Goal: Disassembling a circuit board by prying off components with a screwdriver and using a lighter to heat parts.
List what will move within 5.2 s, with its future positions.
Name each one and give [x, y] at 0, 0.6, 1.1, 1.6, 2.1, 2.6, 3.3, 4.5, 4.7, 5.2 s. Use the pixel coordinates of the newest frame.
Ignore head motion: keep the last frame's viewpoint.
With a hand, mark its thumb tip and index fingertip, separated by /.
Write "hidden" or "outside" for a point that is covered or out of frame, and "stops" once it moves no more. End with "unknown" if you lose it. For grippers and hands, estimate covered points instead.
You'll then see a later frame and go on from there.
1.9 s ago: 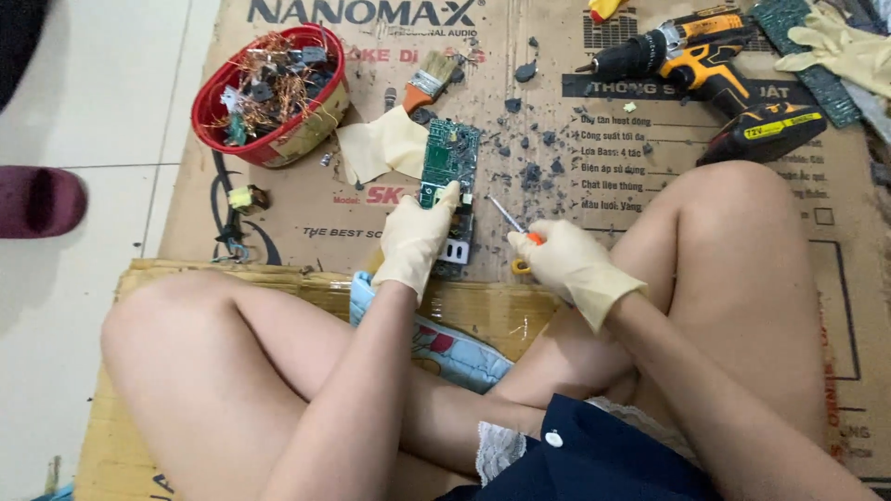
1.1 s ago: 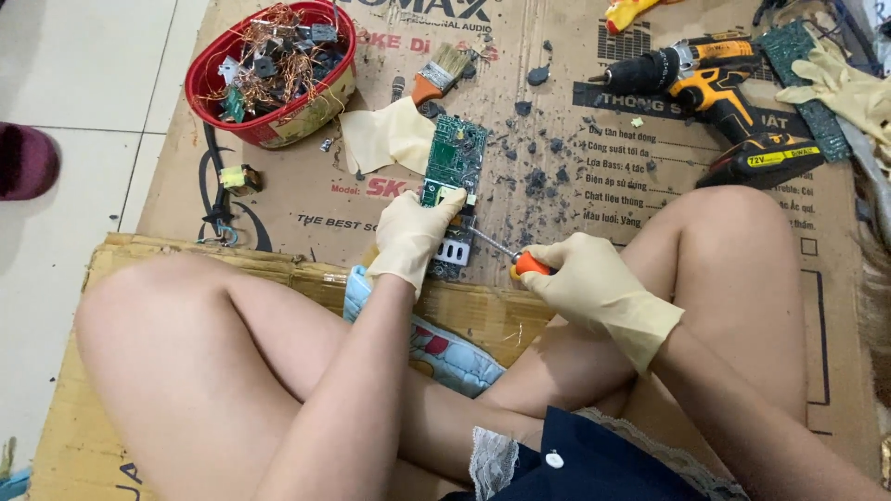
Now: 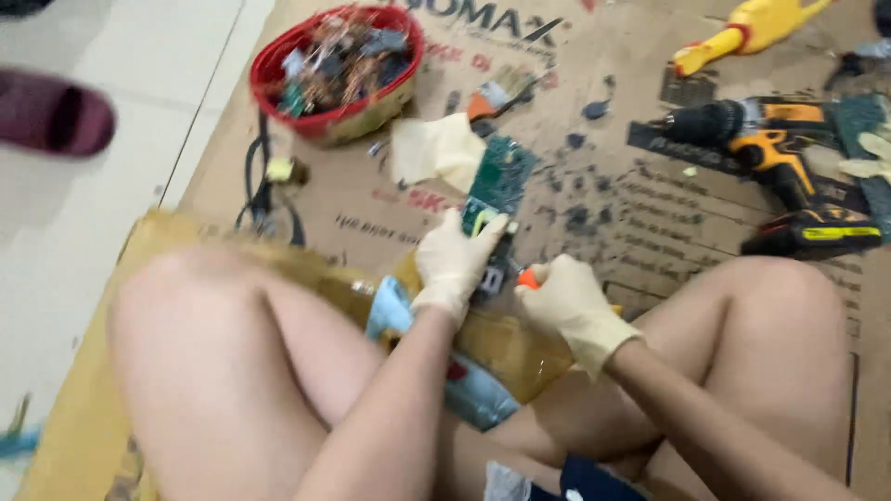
orange and blue screwdriver: [529, 278] [537, 266] [544, 256] [519, 258] [539, 261] [611, 277] [578, 308] [546, 304] [546, 306] [545, 317]
green circuit board with yellow transformer: [493, 212] [498, 204] [490, 200] [485, 207] [488, 203] [527, 217] [513, 235] [515, 224] [518, 225] [533, 226]
left hand: [510, 220]/[466, 237] [511, 213]/[468, 233] [500, 210]/[462, 229] [496, 213]/[456, 233] [493, 210]/[461, 231] [534, 219]/[501, 234] [510, 288]/[488, 281] [505, 284]/[491, 278] [509, 285]/[497, 280] [524, 290]/[513, 285]
right hand: [521, 292]/[522, 298] [508, 273]/[525, 266] [544, 275]/[554, 284] [527, 277]/[535, 278] [537, 275]/[537, 277] [611, 283]/[607, 307] [579, 328]/[583, 310] [538, 317]/[550, 315] stops

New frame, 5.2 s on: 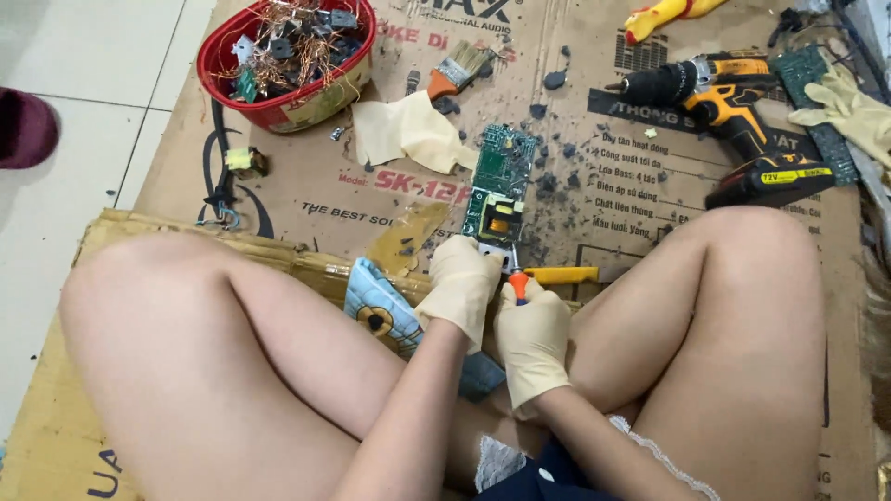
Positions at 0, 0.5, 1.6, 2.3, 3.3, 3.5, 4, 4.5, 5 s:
orange and blue screwdriver: [518, 284] [538, 270] [530, 239] [533, 263] [513, 278] [513, 273] [496, 293] [522, 276] [521, 261]
green circuit board with yellow transformer: [498, 196] [506, 202] [473, 197] [477, 195] [478, 200] [479, 199] [475, 202] [469, 200] [462, 197]
left hand: [495, 259]/[485, 258] [503, 260]/[491, 259] [483, 264]/[479, 267] [483, 264]/[475, 266] [484, 275]/[470, 275] [484, 277]/[472, 277] [475, 279]/[472, 284] [474, 278]/[469, 284] [472, 272]/[461, 284]
right hand: [507, 286]/[520, 282] [531, 275]/[536, 277] [539, 244]/[543, 243] [537, 280]/[545, 278] [506, 287]/[521, 290] [508, 279]/[521, 306] [471, 280]/[484, 327] [500, 264]/[521, 297] [498, 255]/[516, 289]

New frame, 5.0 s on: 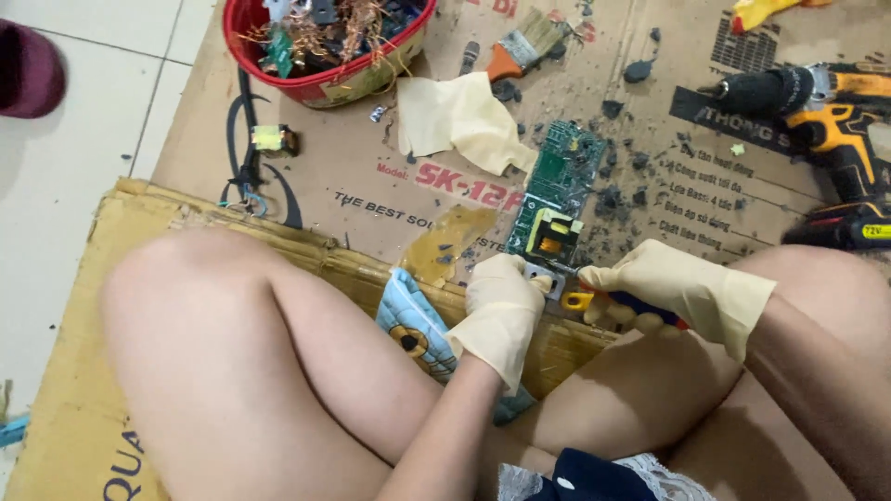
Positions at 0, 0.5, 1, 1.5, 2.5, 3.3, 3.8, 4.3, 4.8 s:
orange and blue screwdriver: [608, 289] [591, 267] [600, 280] [625, 288] [678, 404] [687, 417] [595, 352] [574, 387] [591, 395]
green circuit board with yellow transformer: [557, 209] [546, 208] [541, 204] [542, 205] outside stops
left hand: [541, 279]/[526, 288] [535, 281]/[522, 285] [537, 279]/[523, 282] [536, 278]/[521, 284] [641, 305]/[664, 311] [673, 292]/[671, 286] [565, 271]/[584, 272] [536, 272]/[548, 268] [537, 296]/[542, 292]
right hand: [583, 277]/[597, 318] [567, 260]/[611, 278] [567, 266]/[596, 315] [605, 272]/[632, 324] [649, 421]/[651, 440] [705, 461]/[662, 489] [595, 395]/[604, 378] [607, 425]/[568, 409] [586, 439]/[590, 401]

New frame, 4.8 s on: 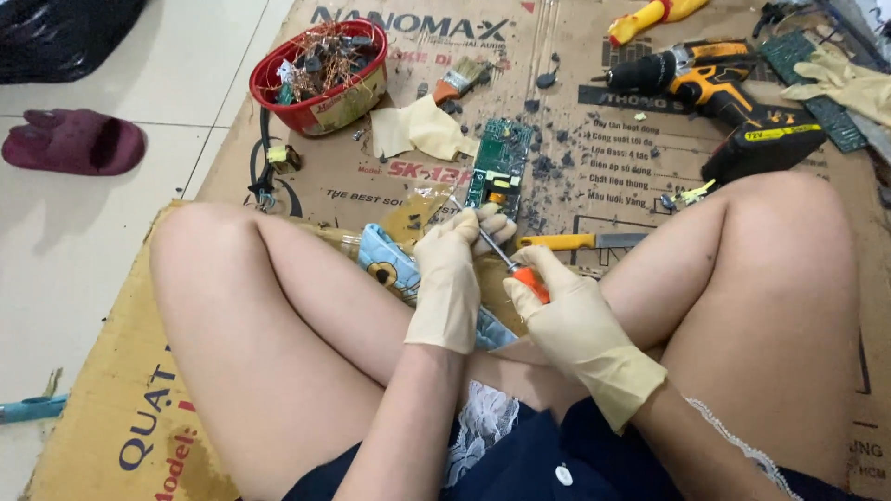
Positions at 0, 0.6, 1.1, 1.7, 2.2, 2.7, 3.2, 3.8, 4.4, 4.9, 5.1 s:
orange and blue screwdriver: [523, 277] [539, 282] [536, 282] [548, 283] [553, 269] [553, 279] [551, 274] [549, 279] [569, 286] [578, 293] [570, 287]
left hand: [467, 214]/[472, 212] [476, 202]/[492, 204] [457, 193]/[469, 203] [484, 195]/[495, 207] [512, 208]/[521, 214] [504, 201]/[515, 212] [502, 199]/[517, 209] [505, 203]/[515, 212] [521, 214]/[534, 220] [544, 212]/[545, 218] [535, 210]/[539, 215]
right hand: [509, 289]/[510, 263] [527, 290]/[528, 274] [521, 298]/[529, 273] [534, 300]/[543, 275] [536, 285]/[547, 259] [538, 289]/[552, 266] [543, 291]/[547, 258] [534, 293]/[545, 271] [552, 290]/[564, 278] [564, 288]/[573, 275] [564, 277]/[564, 268]

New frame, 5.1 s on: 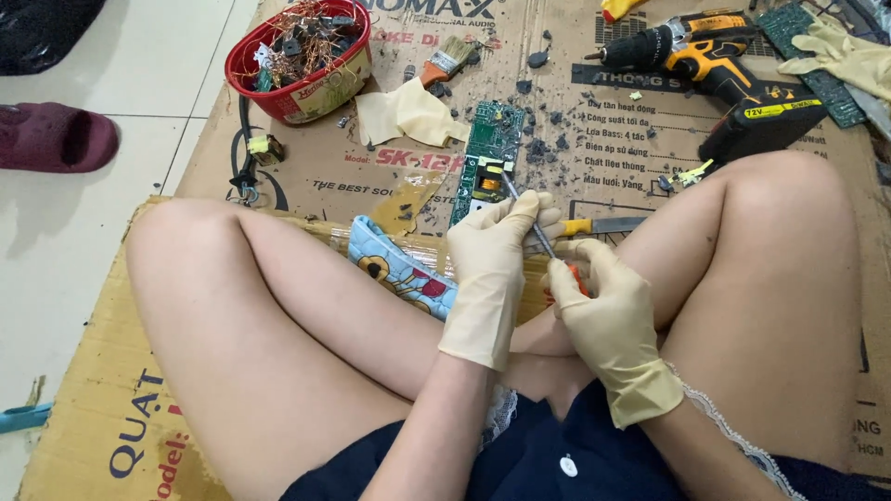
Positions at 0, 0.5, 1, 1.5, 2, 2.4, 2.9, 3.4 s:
orange and blue screwdriver: [562, 270] [572, 275] [566, 271] [539, 268] [574, 251] [563, 227] [558, 188] [503, 148]
green circuit board with yellow transformer: [489, 164] [489, 164] [489, 164] [489, 164] [481, 176] [484, 163] [468, 144] [465, 154]
left hand: [525, 190]/[528, 195] [542, 186]/[544, 193] [533, 189]/[530, 197] [483, 194]/[499, 203] [471, 219]/[449, 212] [493, 219]/[453, 207] [481, 210]/[435, 199] [479, 220]/[431, 208]
right hand: [556, 260]/[556, 251] [557, 273]/[574, 256] [557, 271]/[561, 261] [532, 272]/[532, 251] [574, 273]/[576, 248] [568, 243]/[569, 222] [573, 199]/[564, 182] [528, 139]/[538, 146]

